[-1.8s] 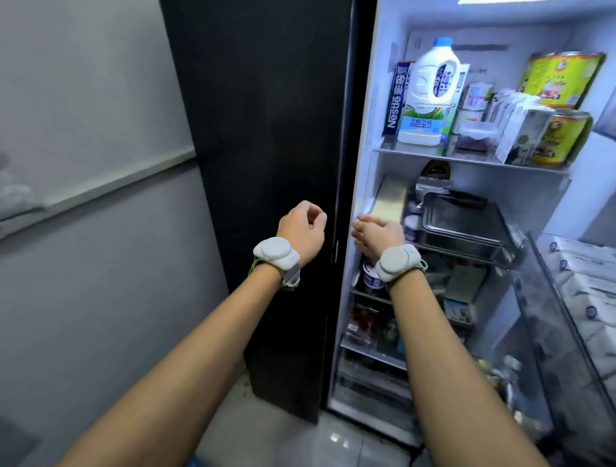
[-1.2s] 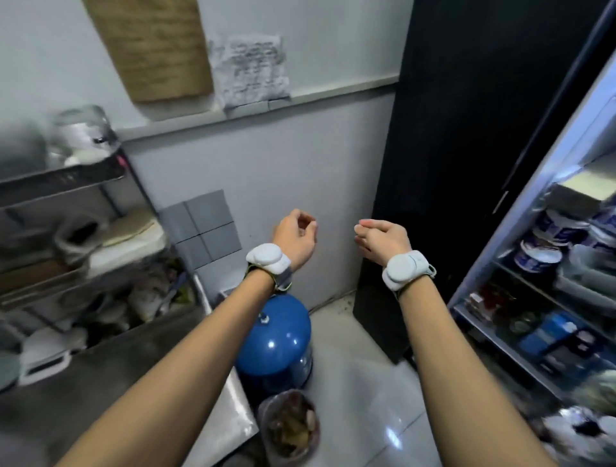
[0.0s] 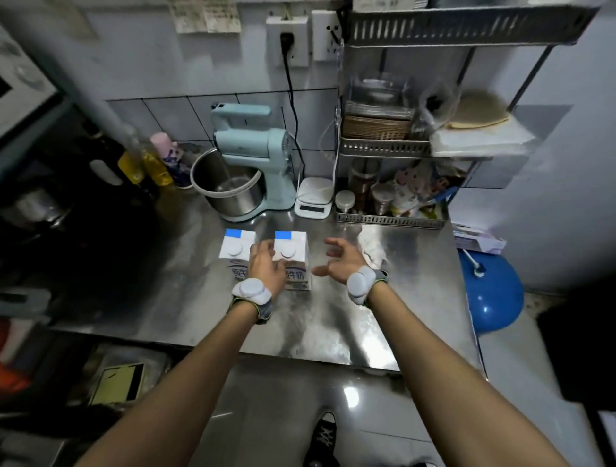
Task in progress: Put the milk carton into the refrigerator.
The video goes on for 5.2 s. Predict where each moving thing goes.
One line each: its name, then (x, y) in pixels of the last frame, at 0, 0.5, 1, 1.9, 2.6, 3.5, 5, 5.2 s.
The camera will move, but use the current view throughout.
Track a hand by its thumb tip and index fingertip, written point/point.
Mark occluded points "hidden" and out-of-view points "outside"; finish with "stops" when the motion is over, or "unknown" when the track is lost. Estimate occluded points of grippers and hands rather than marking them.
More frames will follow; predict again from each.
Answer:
white and blue milk carton: (292, 259) (291, 259) (355, 266) outside outside hidden hidden hidden
left hand: (282, 263)/(275, 246) (273, 266)/(279, 251) (341, 278)/(342, 242) outside outside unknown
right hand: (312, 272)/(324, 244) (295, 271)/(303, 240) (359, 275)/(373, 244) outside unknown

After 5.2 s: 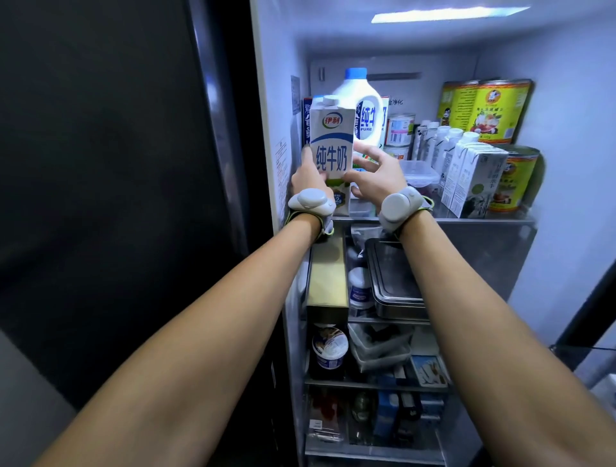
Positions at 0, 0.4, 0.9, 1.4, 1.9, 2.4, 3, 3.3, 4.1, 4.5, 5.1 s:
left hand: (318, 174)/(312, 154) (320, 184)/(312, 162) (304, 271)/(306, 256) outside unknown
right hand: (342, 177)/(347, 148) (346, 186)/(349, 165) (357, 276)/(347, 255) outside/(261, 445) outside unknown

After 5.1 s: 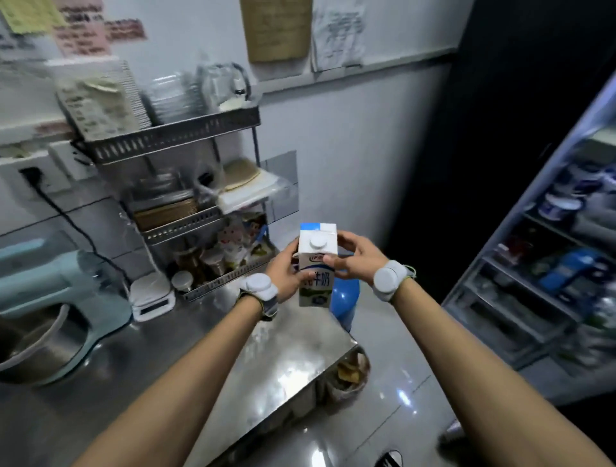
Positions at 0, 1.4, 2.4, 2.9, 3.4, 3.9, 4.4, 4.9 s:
white and blue milk carton: (317, 265) (589, 117) outside outside outside outside outside outside
left hand: (316, 274)/(312, 240) (592, 110)/(605, 94) outside outside outside outside outside outside
right hand: (326, 257)/(326, 235) outside outside outside outside outside outside outside

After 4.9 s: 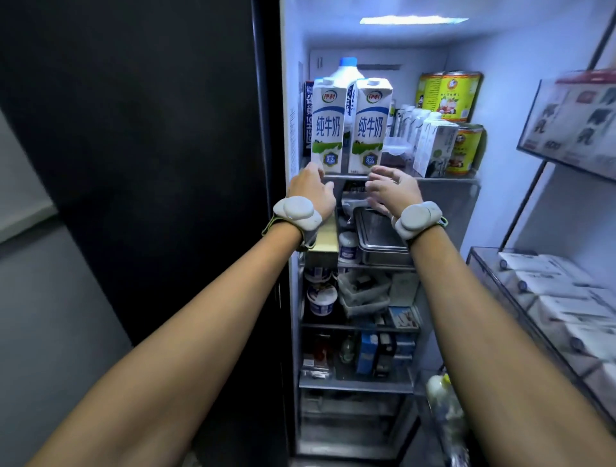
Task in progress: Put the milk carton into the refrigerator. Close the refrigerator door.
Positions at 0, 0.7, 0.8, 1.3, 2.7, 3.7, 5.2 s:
black refrigerator door with shelves: (563, 270) (563, 270) (563, 270) (563, 270) (514, 349) (393, 288) (391, 239)
left hand: (328, 181)/(321, 174) (314, 315)/(310, 303) (308, 348)/(304, 333) outside outside outside (302, 300)/(293, 293)
right hand: (367, 185)/(371, 170) (363, 302)/(365, 289) (358, 334)/(361, 318) outside outside outside (364, 304)/(358, 312)

